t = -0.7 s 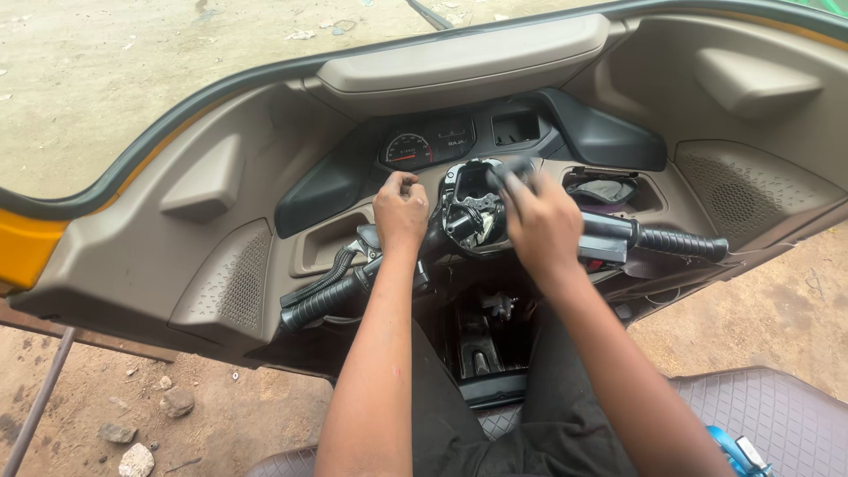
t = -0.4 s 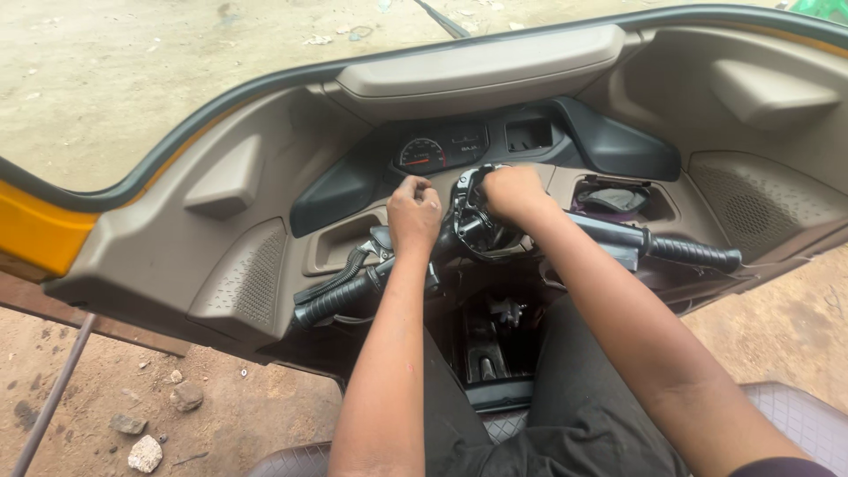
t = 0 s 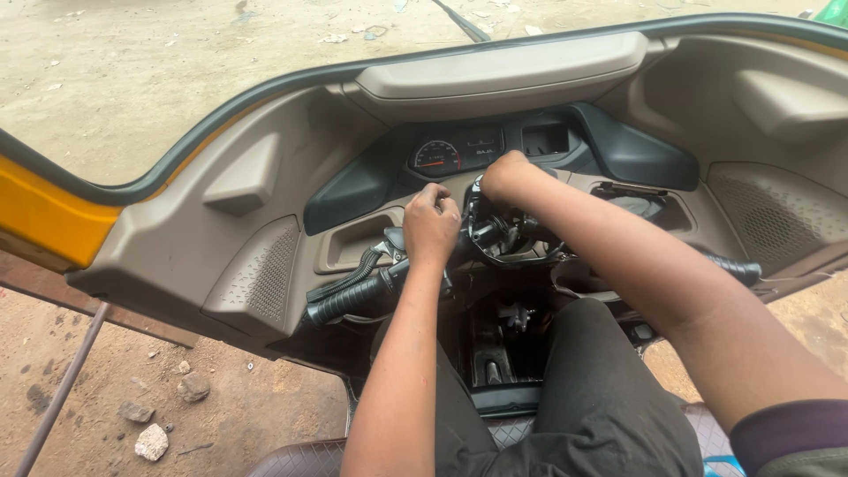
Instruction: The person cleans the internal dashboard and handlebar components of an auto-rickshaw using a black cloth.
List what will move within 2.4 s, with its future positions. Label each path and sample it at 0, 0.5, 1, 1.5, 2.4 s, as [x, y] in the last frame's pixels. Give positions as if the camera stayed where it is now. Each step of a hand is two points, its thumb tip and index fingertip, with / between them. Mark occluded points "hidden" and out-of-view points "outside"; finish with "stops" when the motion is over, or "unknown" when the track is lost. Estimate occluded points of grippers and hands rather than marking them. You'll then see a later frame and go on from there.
right hand: [512, 214]/[504, 198] [517, 220]/[508, 210] [495, 215]/[510, 208] [506, 220]/[495, 213] [524, 223]/[511, 206]

